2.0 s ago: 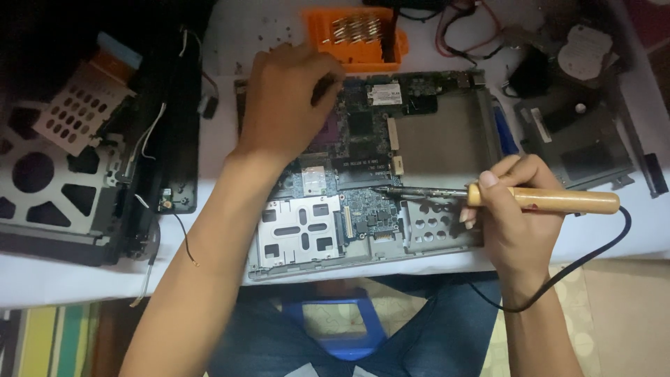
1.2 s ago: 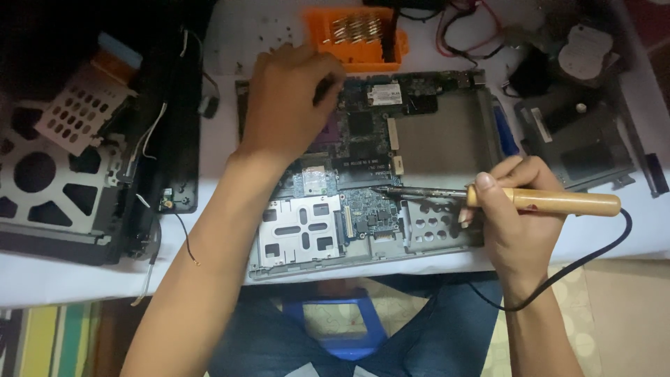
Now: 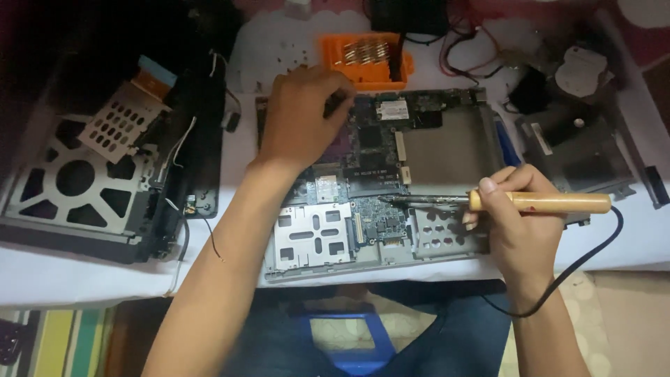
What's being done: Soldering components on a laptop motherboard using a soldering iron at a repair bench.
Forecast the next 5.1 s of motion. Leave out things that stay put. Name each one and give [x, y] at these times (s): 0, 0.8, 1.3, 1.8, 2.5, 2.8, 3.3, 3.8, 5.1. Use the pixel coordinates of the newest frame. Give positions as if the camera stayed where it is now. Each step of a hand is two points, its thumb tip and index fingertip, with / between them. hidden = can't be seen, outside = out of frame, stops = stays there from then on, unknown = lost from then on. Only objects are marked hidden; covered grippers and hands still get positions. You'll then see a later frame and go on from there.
right hand: [484, 180]/[491, 197] [486, 180]/[493, 197] [487, 182]/[498, 199] [489, 182]/[497, 198] [486, 183]/[496, 200] [482, 175]/[497, 200] [479, 181]/[491, 193] [474, 211]/[500, 179] [475, 186]/[491, 184]

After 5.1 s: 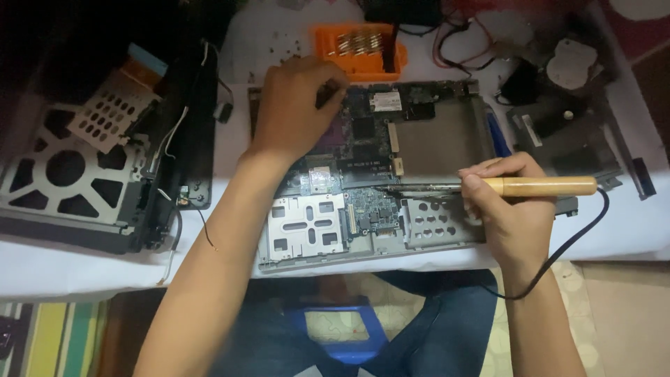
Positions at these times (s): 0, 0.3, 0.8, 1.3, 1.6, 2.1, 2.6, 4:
wooden-handled soldering iron: [513, 186] [520, 187] [515, 190] [515, 190] [516, 191] [513, 193] [515, 196] [534, 185]
left hand: [343, 91]/[348, 88] [342, 92]/[348, 86] [341, 94]/[347, 88] [345, 93]/[348, 89] [343, 93]/[348, 87] [343, 92]/[348, 88] [341, 91]/[348, 89] [371, 152]/[379, 141]
right hand: [466, 178]/[482, 176] [481, 176]/[492, 177] [468, 178]/[484, 180] [468, 179]/[483, 181] [472, 180]/[485, 182] [467, 183]/[482, 185] [466, 188]/[481, 189] [499, 167]/[507, 171]

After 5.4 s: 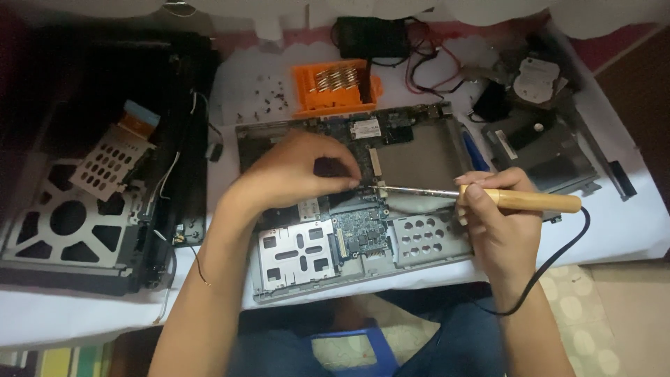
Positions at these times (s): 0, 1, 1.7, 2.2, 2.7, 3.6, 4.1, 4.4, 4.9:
wooden-handled soldering iron: [506, 199] [503, 199] [489, 208] [485, 209] stops
left hand: [355, 184]/[359, 175] [344, 218]/[344, 216] [338, 175]/[338, 169] [335, 155]/[328, 157] [335, 153]/[328, 161] [332, 129]/[322, 139] stops
right hand: [471, 183]/[479, 186] [466, 186]/[478, 187] [444, 201]/[459, 203] [437, 206]/[456, 205] [435, 210]/[454, 203] [438, 211]/[456, 205] [433, 213]/[452, 206] stops

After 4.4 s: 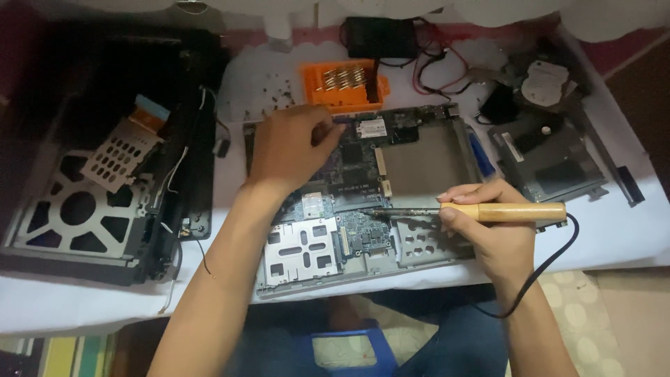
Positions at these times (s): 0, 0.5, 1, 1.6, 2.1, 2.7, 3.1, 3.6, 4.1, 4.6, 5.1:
wooden-handled soldering iron: [489, 213] [489, 212] [490, 213] [492, 211] [511, 212] [512, 193] [499, 197] [492, 197] stops
left hand: [338, 127]/[331, 137] [339, 124]/[331, 135] [339, 126]/[331, 134] [333, 121]/[328, 129] [320, 106]/[316, 121] [330, 114]/[324, 126] [328, 118]/[321, 129] [326, 119]/[317, 132] stops
right hand: [437, 215]/[457, 208] [438, 215]/[457, 207] [440, 211]/[460, 205] [447, 206]/[464, 205] [480, 187]/[480, 194] [506, 158]/[457, 184] [462, 174]/[461, 196] [451, 173]/[453, 196] stops

